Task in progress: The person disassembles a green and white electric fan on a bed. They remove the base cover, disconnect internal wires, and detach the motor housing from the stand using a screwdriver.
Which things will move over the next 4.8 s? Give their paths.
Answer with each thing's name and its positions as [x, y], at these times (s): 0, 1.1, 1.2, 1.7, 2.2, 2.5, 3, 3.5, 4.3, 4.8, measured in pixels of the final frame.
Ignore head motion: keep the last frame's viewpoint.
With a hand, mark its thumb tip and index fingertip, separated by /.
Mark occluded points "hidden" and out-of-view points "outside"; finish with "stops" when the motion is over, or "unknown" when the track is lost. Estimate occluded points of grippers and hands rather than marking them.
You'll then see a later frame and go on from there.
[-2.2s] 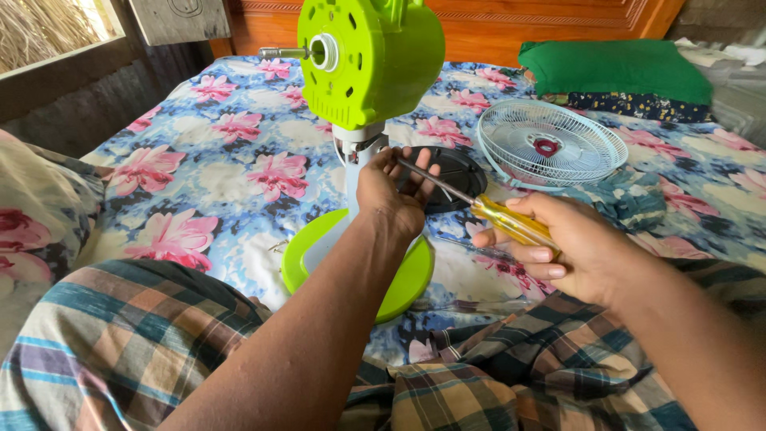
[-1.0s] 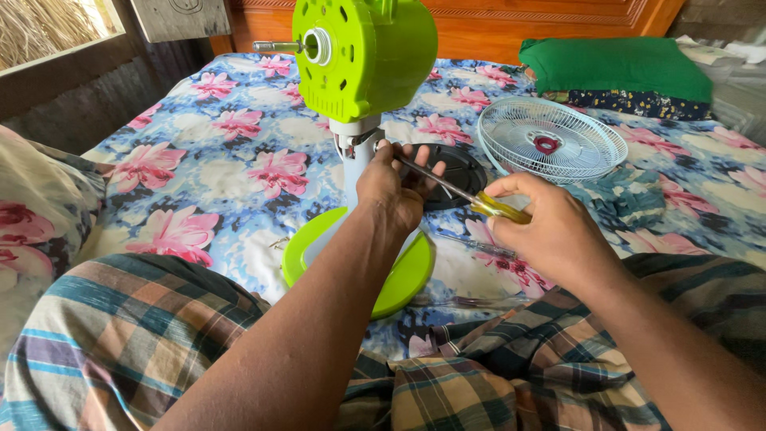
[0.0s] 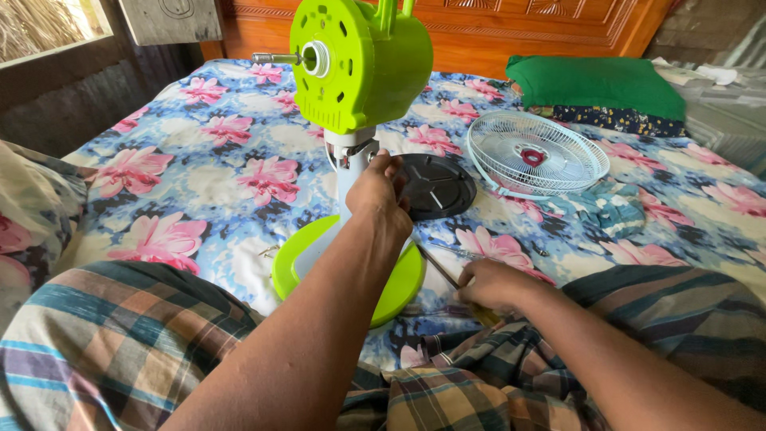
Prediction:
grey fan stand with green base: [329, 242] [357, 253] [357, 253] [360, 251] [356, 252] [361, 251] [356, 252] [347, 250] [326, 257] [350, 240]
metal pivot bolt: hidden [383, 162] [383, 162] [382, 161] [382, 160] [388, 154] hidden hidden [437, 231] [418, 231]
left hand: [386, 150]/[392, 156] [365, 157]/[343, 147] [365, 156]/[343, 149] [364, 156]/[344, 155] [361, 157]/[342, 151] [362, 154]/[341, 149] [366, 153]/[342, 143] [366, 157]/[337, 146] [367, 178]/[326, 180] [414, 236]/[412, 228]
right hand: [459, 299]/[464, 289] [381, 154]/[381, 167] [381, 153]/[380, 170] [375, 154]/[375, 161] [382, 152]/[379, 177] [387, 158]/[394, 166] [385, 222]/[383, 225] [360, 284]/[354, 275] [441, 226]/[444, 230] [431, 221]/[427, 227]

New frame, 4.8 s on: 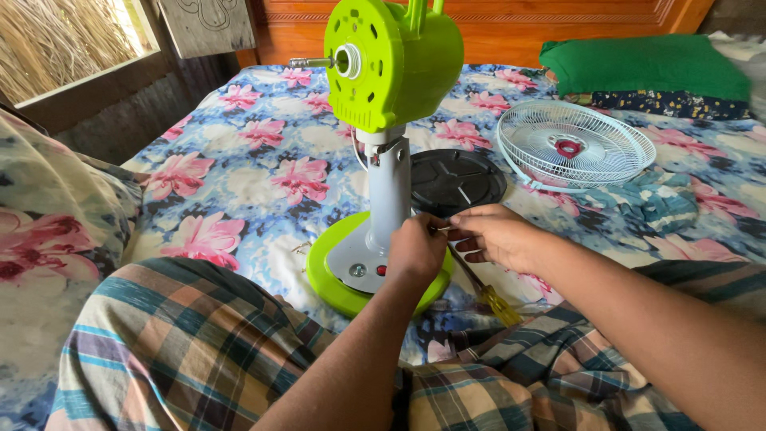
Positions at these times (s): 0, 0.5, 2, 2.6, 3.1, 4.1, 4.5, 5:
grey fan stand with green base: [377, 237] [373, 234] [324, 183] [329, 172] stops
green fan motor housing: [393, 63] [396, 64] hidden [326, 38] stops
metal pivot bolt: [444, 229] [454, 242] [446, 238] [449, 242] [451, 246] [453, 254] stops
bunch of small screws: [300, 248] [300, 248] [300, 248] [300, 248] [300, 248] [300, 248] [318, 251] [320, 276]
left hand: [440, 233]/[438, 226] [432, 223]/[408, 221] [334, 127]/[314, 126] [359, 222]/[355, 222] [346, 217]/[347, 215] [313, 240]/[314, 233] [306, 246]/[321, 248] [322, 282]/[322, 258]
right hand: [457, 219]/[453, 225] [461, 235]/[456, 238] [454, 234]/[450, 238] [453, 236]/[451, 241] [452, 237]/[450, 243] [452, 241]/[450, 247] [452, 246]/[450, 250] [452, 249]/[450, 253]

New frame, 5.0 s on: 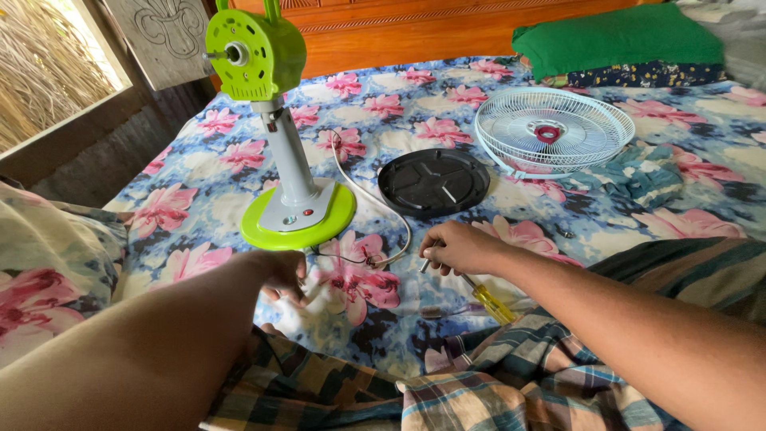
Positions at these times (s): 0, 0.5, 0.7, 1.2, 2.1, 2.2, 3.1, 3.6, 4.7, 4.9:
grey fan stand with green base: [297, 192] [297, 192] [297, 192] [297, 192] [297, 192] [297, 192] [297, 192] [297, 192] [258, 186] [259, 224]
green fan motor housing: [256, 54] [256, 54] [256, 54] [256, 54] [256, 54] [256, 54] [256, 54] [256, 54] [199, 69] [186, 72]
metal pivot bolt: [425, 265] [426, 261] [425, 246] [387, 290] stops
bunch of small screws: [299, 297] [296, 286] hidden hidden hidden hidden [567, 222] [543, 235] stops
left hand: [301, 303]/[299, 278] [302, 287]/[303, 286] [317, 251]/[318, 252] [413, 226]/[414, 223] [408, 222]/[415, 225] [408, 225]/[416, 228] [418, 247]/[419, 253] [398, 234]/[398, 241] [232, 107]/[213, 99] [241, 124]/[219, 121]
right hand: [425, 254]/[425, 258] [429, 248]/[427, 254] [432, 236]/[426, 244] [431, 232]/[418, 248] [423, 258]/[419, 270] [428, 275]/[425, 289] [558, 212]/[553, 213] [552, 178]/[546, 187] [429, 215]/[429, 218] [434, 211]/[432, 212]

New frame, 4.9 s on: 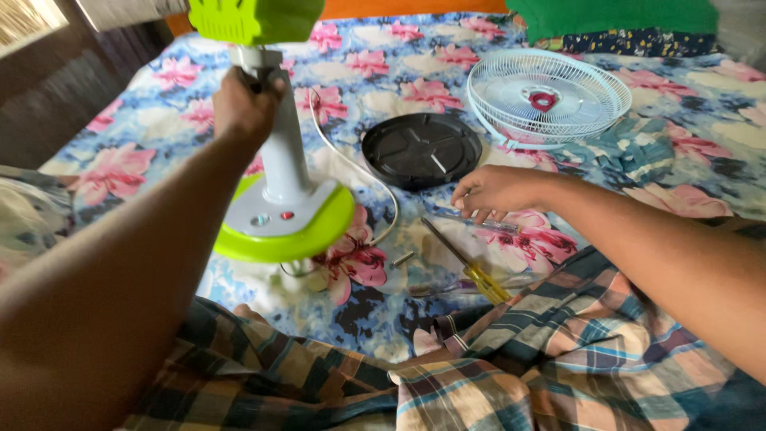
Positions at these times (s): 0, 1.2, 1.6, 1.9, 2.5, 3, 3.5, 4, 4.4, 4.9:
grey fan stand with green base: [285, 192] [320, 239] [307, 247] [311, 252] [322, 252] [288, 231] [276, 188] [269, 170] [245, 196] [262, 199]
green fan motor housing: [255, 18] [369, 47] [381, 37] [377, 46] outside outside outside [547, 46] [542, 118] [526, 121]
left hand: [281, 86]/[257, 79] [387, 155]/[361, 132] [385, 162]/[362, 126] [388, 161]/[364, 124] [381, 153]/[362, 123] [331, 130]/[297, 101] [262, 82]/[218, 84] [191, 102]/[161, 153] [224, 111]/[157, 110] [228, 99]/[222, 108]
right hand: [461, 207]/[456, 208] [364, 111]/[366, 94] [379, 93]/[366, 104] [373, 100]/[372, 97] outside outside [516, 14]/[529, 3] [500, 125]/[511, 107] [504, 186]/[510, 169] [491, 189]/[506, 165]

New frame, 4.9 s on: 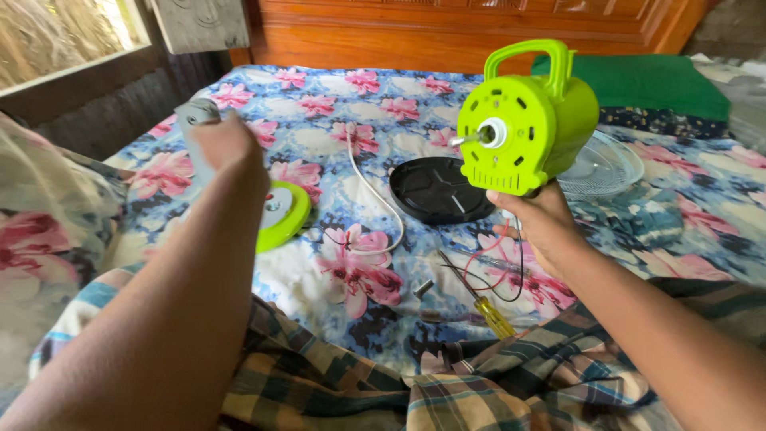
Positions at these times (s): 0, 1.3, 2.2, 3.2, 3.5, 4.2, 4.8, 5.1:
grey fan stand with green base: [266, 210] [235, 206] stops
green fan motor housing: [527, 129] [416, 210] [589, 81] [481, 131] [489, 139] [603, 162] [668, 228] [672, 227]
left hand: [233, 112]/[226, 121] [386, 167]/[403, 224] [471, 235]/[466, 249] [454, 204]/[460, 211] [452, 197]/[470, 207] [427, 222]/[429, 228] [427, 227]/[429, 234] [376, 207]/[374, 216]
right hand: [494, 197]/[508, 173] [461, 228]/[445, 245] [600, 131]/[554, 127] [516, 177]/[481, 180] [512, 179]/[487, 186] [600, 182]/[564, 178] [647, 225]/[616, 221] [609, 221]/[580, 225]

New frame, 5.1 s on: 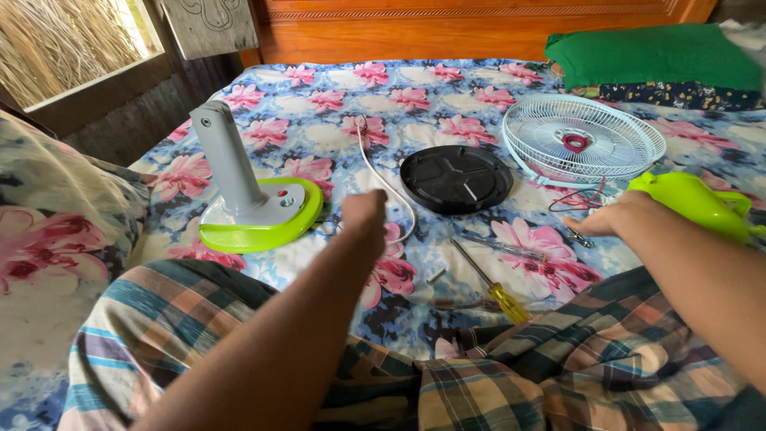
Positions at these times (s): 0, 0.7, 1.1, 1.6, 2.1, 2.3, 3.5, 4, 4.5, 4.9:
grey fan stand with green base: [248, 200] [259, 202] [298, 159] [322, 125] [351, 147] [364, 152] [385, 255] [338, 188] [323, 206] [317, 214]
green fan motor housing: [692, 204] [672, 217] stops
white power cable: [387, 186] [387, 186] [387, 186] [387, 186] [429, 223] [465, 171] [367, 154] [432, 201] [382, 186] [379, 185]
left hand: [383, 196]/[382, 206] [262, 167]/[208, 169] [270, 124]/[247, 144] [294, 93]/[348, 99] [300, 120]/[360, 119] [310, 131]/[369, 131] [378, 205]/[379, 198] [314, 145]/[310, 132] [304, 158]/[287, 135] [297, 165]/[270, 142]
right hand: [625, 200]/[595, 206] [479, 250]/[480, 255] [468, 257]/[471, 262] [422, 252]/[427, 211] [436, 219]/[432, 222] [474, 170]/[464, 176] [462, 181]/[454, 176] [453, 190]/[447, 195] [456, 196]/[447, 186] [448, 194]/[443, 189]

